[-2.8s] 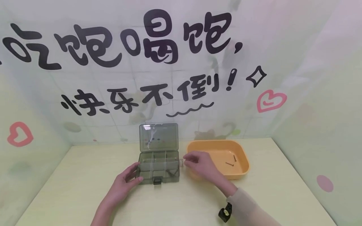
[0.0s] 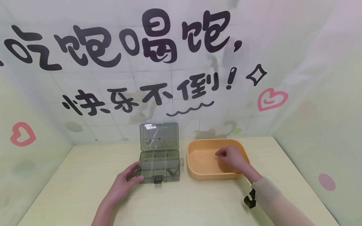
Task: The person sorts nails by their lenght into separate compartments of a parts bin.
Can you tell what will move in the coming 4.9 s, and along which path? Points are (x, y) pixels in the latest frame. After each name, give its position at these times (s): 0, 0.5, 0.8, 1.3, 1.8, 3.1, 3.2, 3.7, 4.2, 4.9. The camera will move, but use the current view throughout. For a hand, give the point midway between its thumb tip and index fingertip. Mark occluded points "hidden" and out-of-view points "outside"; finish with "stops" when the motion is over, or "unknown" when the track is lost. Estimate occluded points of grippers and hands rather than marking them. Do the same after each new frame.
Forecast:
small dark nail: (217, 156) (205, 157) (197, 157) (188, 152) (177, 150) (158, 170) stops
right hand: (213, 157) (200, 158) (193, 158) (185, 154) (175, 154) (160, 158) (166, 156) (193, 150) (209, 150) (224, 155)

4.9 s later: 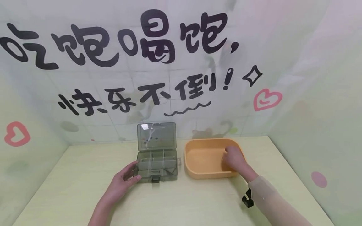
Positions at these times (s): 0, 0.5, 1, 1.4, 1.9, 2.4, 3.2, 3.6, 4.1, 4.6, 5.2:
small dark nail: hidden hidden hidden hidden hidden (214, 153) (196, 152) (180, 152) (162, 158) (153, 163) (153, 173)
right hand: (221, 155) (225, 158) (224, 155) (223, 156) (219, 156) (210, 152) (191, 151) (174, 152) (156, 157) (148, 162) (151, 159)

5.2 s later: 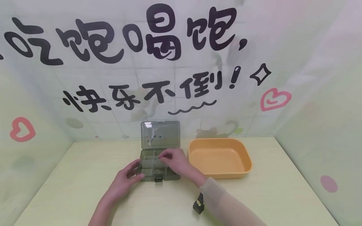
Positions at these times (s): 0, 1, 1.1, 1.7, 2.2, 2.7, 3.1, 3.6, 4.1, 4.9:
gray translucent parts bin with hinged lid: (161, 151) (161, 151) (160, 151) (160, 151) (159, 151) (159, 153) (159, 155) (159, 160) stops
left hand: (137, 166) (134, 132) (135, 131) (138, 128) (139, 128) (137, 130) (138, 133) (137, 141) (138, 151) (142, 162)
right hand: (155, 158) (177, 132) (177, 131) (172, 128) (172, 127) (171, 128) (169, 132) (168, 140) (169, 148) (165, 161)

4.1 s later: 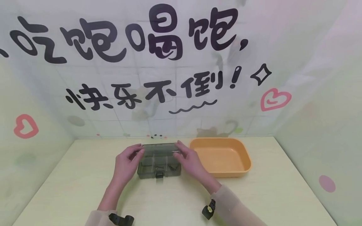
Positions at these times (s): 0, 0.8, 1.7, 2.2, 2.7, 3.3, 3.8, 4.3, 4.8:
left hand: (139, 149) (143, 160) stops
right hand: (169, 147) (166, 159) (158, 166) (157, 168) (157, 165) stops

